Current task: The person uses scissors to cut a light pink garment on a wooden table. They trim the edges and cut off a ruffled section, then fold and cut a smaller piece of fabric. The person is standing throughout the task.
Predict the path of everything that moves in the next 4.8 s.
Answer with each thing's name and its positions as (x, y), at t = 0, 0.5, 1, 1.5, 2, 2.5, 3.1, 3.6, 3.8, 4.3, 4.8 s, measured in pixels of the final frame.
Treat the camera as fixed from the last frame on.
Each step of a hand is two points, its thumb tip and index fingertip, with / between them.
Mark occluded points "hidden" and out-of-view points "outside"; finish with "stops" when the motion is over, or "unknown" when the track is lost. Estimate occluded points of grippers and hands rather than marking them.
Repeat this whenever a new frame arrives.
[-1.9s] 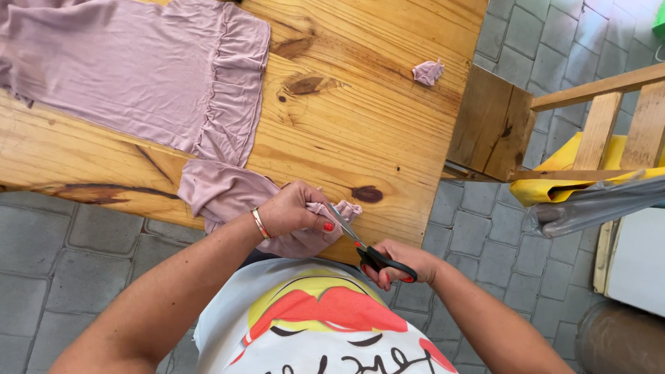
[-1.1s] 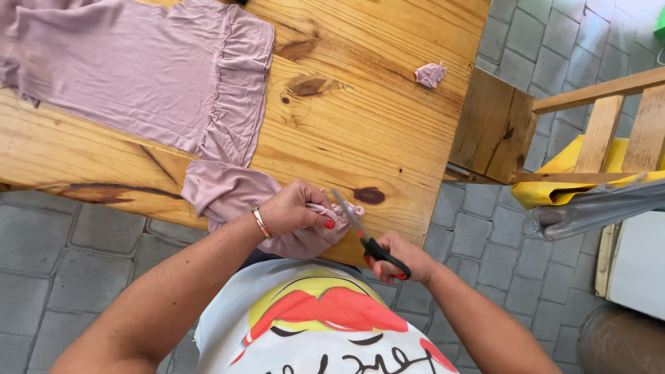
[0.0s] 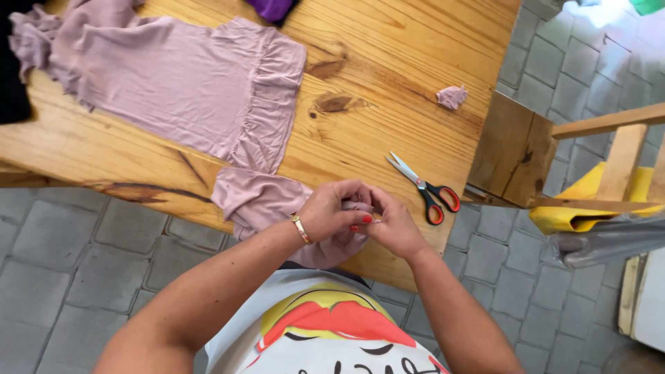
small light pink fabric piece: (281, 208) (304, 220) (302, 213) (308, 216) (343, 221) (396, 204) (412, 242) (351, 254) (340, 218) (331, 212) (348, 197)
left hand: (369, 220)/(371, 204) (258, 151)/(238, 111) (249, 91)/(219, 47) (270, 186)/(276, 169) (258, 177)/(257, 170) (261, 148)/(255, 139) (250, 196)/(256, 189) (242, 192)/(248, 188) (257, 159)/(258, 157) (273, 164)/(271, 159) (284, 172)/(281, 163)
right hand: (351, 228)/(356, 204) (375, 226)/(377, 230) (386, 221)/(381, 224) (383, 229)/(385, 231) (454, 251)/(454, 256) (526, 231)/(533, 221) (562, 253)/(567, 245) (486, 218)/(483, 213) (427, 184)/(424, 176) (333, 178)/(331, 166) (266, 184)/(279, 172)

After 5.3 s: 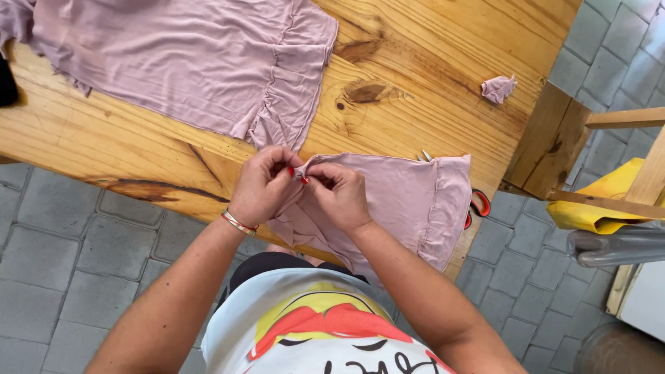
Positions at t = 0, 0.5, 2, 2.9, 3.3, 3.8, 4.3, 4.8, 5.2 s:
small light pink fabric piece: (382, 206) (384, 209) (364, 212) (373, 220) (379, 227) (384, 215) (379, 227) (364, 206) (377, 204)
left hand: (291, 172)/(302, 168) (296, 172)/(303, 170) (351, 192)/(353, 178) (370, 181)/(373, 165) (404, 182)/(400, 180) (387, 167)/(391, 156) (404, 190)/(407, 180) (432, 208)/(427, 193) (380, 241)/(382, 239)
right hand: (306, 178)/(305, 173) (318, 177)/(313, 168) (386, 228)/(388, 230) (458, 252)/(464, 250) (411, 191)/(417, 189) (497, 214)/(494, 215) (465, 176)/(462, 169) (468, 180)/(479, 177) (534, 221)/(539, 220)

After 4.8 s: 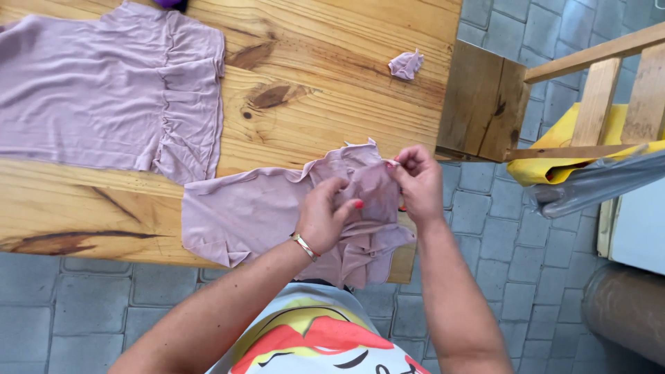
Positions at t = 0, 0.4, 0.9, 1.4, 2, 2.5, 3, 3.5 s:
small light pink fabric piece: (289, 213) (295, 209) (317, 245) (310, 227) (326, 219) (323, 222) (321, 224) (323, 231)
left hand: (356, 201)/(350, 187) (310, 245)/(312, 242) (262, 294)/(250, 295) (343, 144)/(338, 142) (380, 158)/(383, 151) (375, 165)/(373, 160) (375, 175)/(369, 175) (388, 174)/(393, 175)
right hand: (387, 164)/(397, 160) (445, 193)/(450, 191) (456, 217)/(460, 210) (379, 173)/(377, 166) (385, 172)/(388, 169) (384, 181)/(388, 177) (383, 187)/(385, 184) (389, 187)/(394, 184)

